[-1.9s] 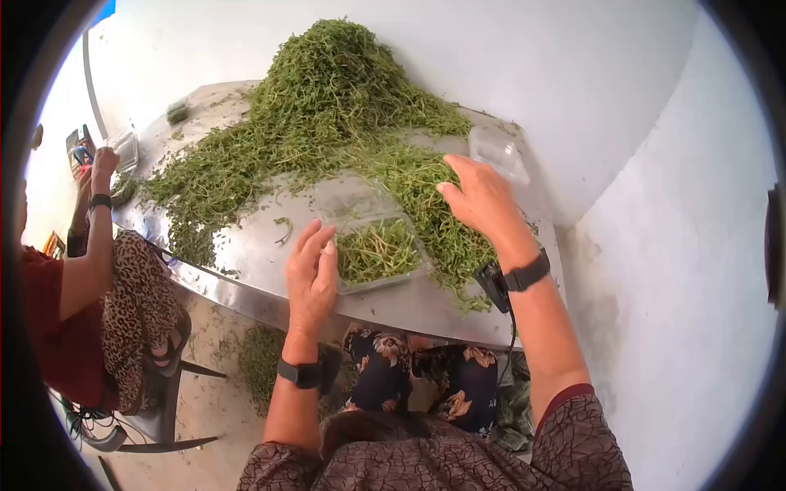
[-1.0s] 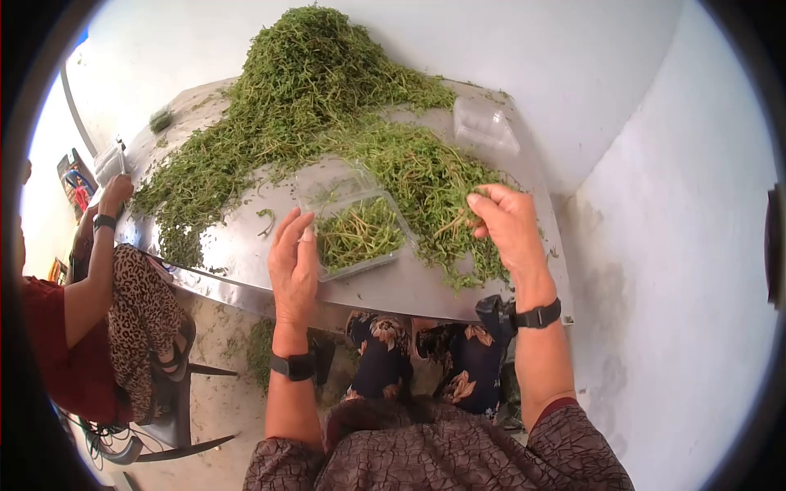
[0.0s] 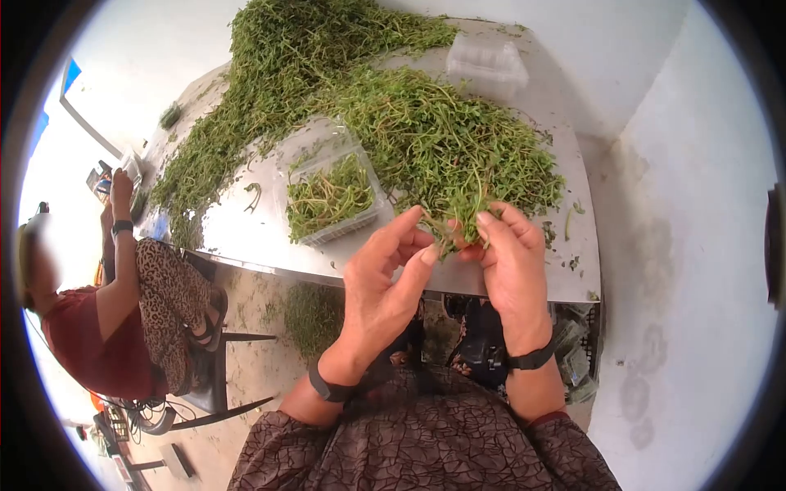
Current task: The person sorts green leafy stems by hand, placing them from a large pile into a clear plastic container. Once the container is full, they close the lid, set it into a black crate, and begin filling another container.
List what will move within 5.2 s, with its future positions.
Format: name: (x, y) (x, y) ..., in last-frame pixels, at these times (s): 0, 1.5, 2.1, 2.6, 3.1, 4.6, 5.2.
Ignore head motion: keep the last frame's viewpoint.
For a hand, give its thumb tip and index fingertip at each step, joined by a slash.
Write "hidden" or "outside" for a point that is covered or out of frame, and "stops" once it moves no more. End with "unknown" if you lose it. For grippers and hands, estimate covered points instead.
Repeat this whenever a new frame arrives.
small bunch of green leafy stems: (462, 226) (456, 229) (456, 235) (448, 237) (442, 235) (283, 205) (291, 192)
left hand: (428, 250)/(418, 211) (297, 183)/(291, 172) (311, 209)/(313, 185) (342, 233)/(341, 202) (430, 264)/(413, 224) (270, 214)/(262, 211) (279, 193)/(275, 185)
right hand: (482, 212)/(467, 207) (467, 232)/(459, 226) (466, 239)/(459, 232) (461, 241)/(453, 235) (456, 238)/(447, 233) (449, 249)/(441, 245) (443, 253)/(435, 252)

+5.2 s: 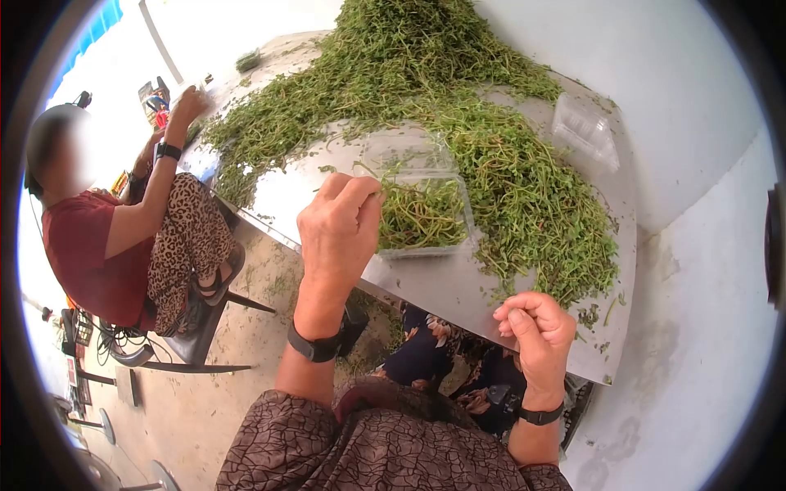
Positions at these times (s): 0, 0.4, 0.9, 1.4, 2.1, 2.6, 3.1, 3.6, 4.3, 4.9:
left hand: (374, 195)/(374, 184) (378, 197)/(380, 180) (378, 192)/(382, 180) (394, 203)/(391, 193) (345, 183)/(354, 177) (337, 194)/(352, 187) (349, 200)/(361, 183) (365, 204)/(372, 189) (377, 209)/(382, 191) (384, 215)/(383, 202)

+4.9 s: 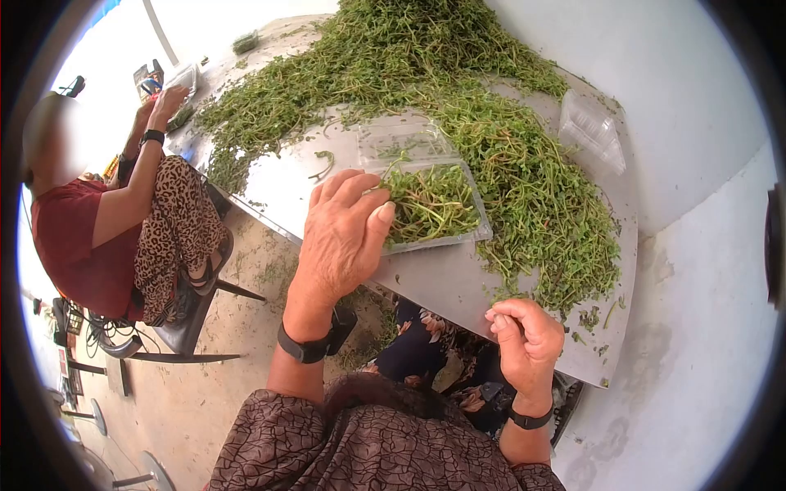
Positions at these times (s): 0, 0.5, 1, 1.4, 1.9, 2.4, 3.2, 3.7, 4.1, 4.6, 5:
clear plastic clamshell container with greens: (422, 191) (424, 191) (424, 191) (425, 191) (422, 190) (422, 190) (420, 192) (410, 192) (407, 205) (411, 210) (418, 210)
left hand: (386, 206)/(384, 192) (394, 210)/(389, 186) (387, 204)/(386, 186) (378, 199)/(382, 189) (383, 201)/(385, 195) (336, 182)/(333, 171) (370, 182)/(338, 158) (362, 189)/(323, 156) (381, 193)/(325, 152) (382, 201)/(343, 159) (381, 197)/(362, 169)
right hand: (495, 315)/(497, 311) (493, 317)/(497, 311) (494, 316)/(496, 311) (493, 316)/(495, 311) (492, 317)/(495, 311) (490, 316)/(494, 311) (490, 316)/(494, 311) (491, 314)/(493, 308) (492, 311)/(493, 305) (489, 308)/(491, 303) (540, 294)/(540, 284)

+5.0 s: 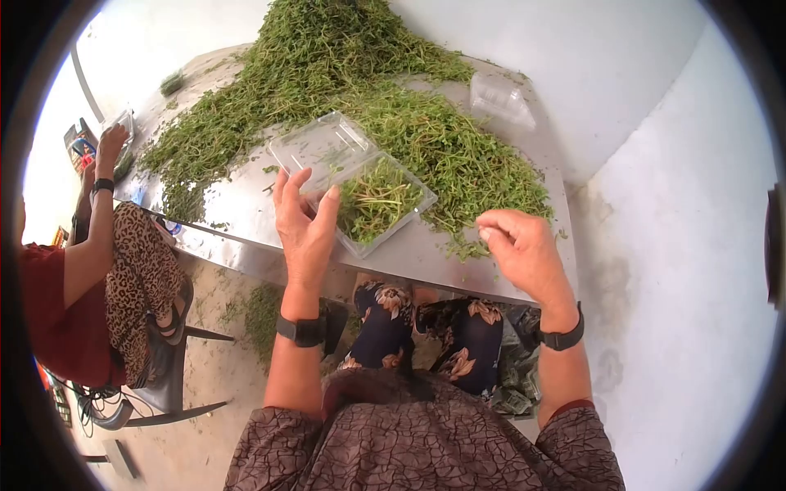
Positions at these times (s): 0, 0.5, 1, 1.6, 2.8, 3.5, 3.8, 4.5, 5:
right hand: (485, 232)/(483, 226) (468, 168)/(469, 158) (460, 161)/(466, 162) (454, 151)/(452, 157) (457, 167)/(447, 159) (452, 155)/(448, 155) (414, 155)/(409, 152) (468, 183)/(459, 173) (471, 170)/(470, 170)

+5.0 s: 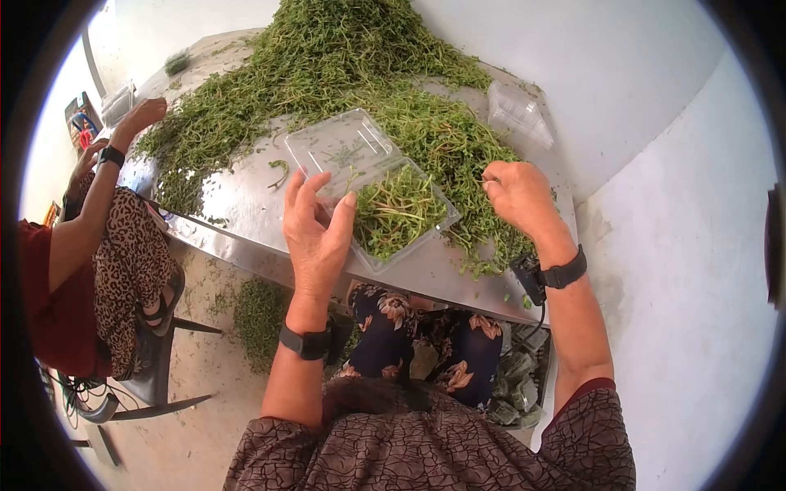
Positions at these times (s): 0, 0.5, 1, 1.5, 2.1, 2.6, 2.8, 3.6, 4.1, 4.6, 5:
left hand: (347, 196)/(328, 176) (348, 198)/(327, 177) (350, 197)/(328, 176) (350, 198)/(329, 177) (350, 198)/(328, 176) (349, 198)/(328, 176) (350, 198)/(328, 176) (346, 197)/(328, 176) (342, 196)/(324, 176) (336, 195)/(312, 169) (337, 196)/(321, 172)
right hand: (491, 185)/(489, 185) (465, 155)/(462, 152) (459, 177)/(457, 176) (474, 191)/(469, 191) (481, 164)/(483, 168) (495, 147)/(494, 154) (481, 145)/(480, 150) (462, 209)/(463, 211) (456, 229)/(464, 211) (439, 212)/(448, 193) (431, 203)/(440, 179)

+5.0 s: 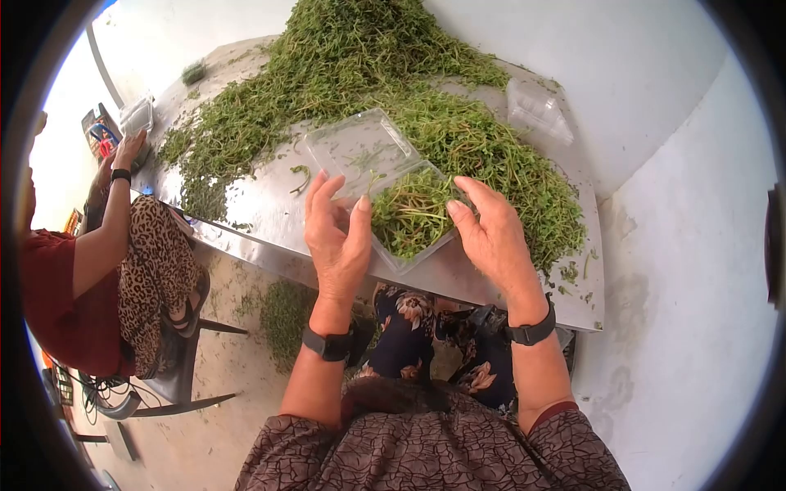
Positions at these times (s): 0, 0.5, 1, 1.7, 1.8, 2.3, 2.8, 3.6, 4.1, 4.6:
clear plastic clamshell container with greens: (400, 204) (401, 204) (403, 203) (409, 201) (413, 202) (426, 216) stops
left hand: (358, 200)/(341, 177) (358, 200)/(342, 178) (349, 195)/(330, 175) (347, 204)/(333, 166) (347, 205)/(333, 167) (356, 208)/(369, 192) (371, 216)/(371, 194) stops
right hand: (451, 205)/(460, 181) (442, 207)/(444, 185) (472, 213)/(477, 200) (475, 234)/(484, 212) (477, 235)/(485, 211) (474, 237)/(486, 211) (470, 239)/(487, 209) (461, 251)/(468, 236) (448, 255)/(450, 252) (440, 263)/(442, 259)

